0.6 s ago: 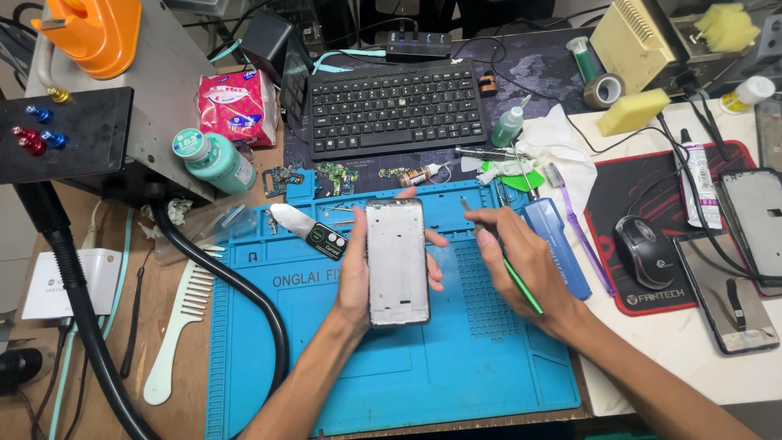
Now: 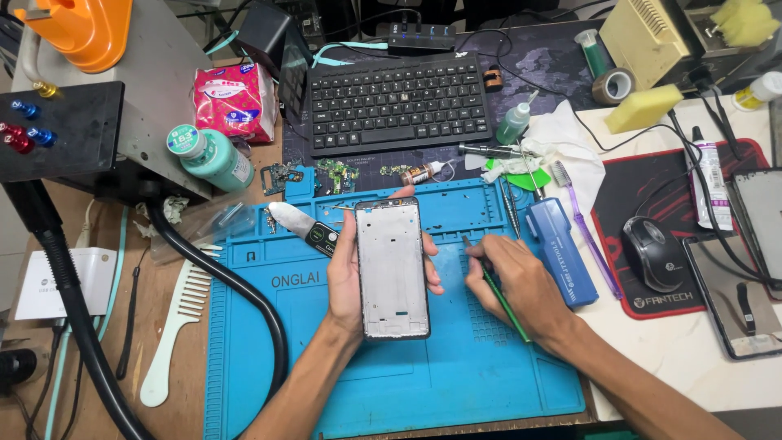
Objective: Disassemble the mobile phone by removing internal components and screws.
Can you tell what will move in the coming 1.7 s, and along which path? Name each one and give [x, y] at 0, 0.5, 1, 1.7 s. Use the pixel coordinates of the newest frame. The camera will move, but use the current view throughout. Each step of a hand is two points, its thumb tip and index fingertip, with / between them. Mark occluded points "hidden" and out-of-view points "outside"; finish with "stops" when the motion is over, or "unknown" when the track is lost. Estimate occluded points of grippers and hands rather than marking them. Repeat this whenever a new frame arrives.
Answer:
phone frame with silver inner plate: [392, 269] [411, 274] [418, 289] [415, 298]
green-handled precision knife: [497, 293] [514, 287] [507, 293] [503, 290]
left hand: [346, 213]/[417, 188] [371, 224]/[442, 216] [383, 226]/[459, 228] [398, 223]/[466, 277]
right hand: [471, 261]/[470, 260] [483, 253]/[489, 253] [470, 260]/[478, 259] [461, 262]/[467, 264]

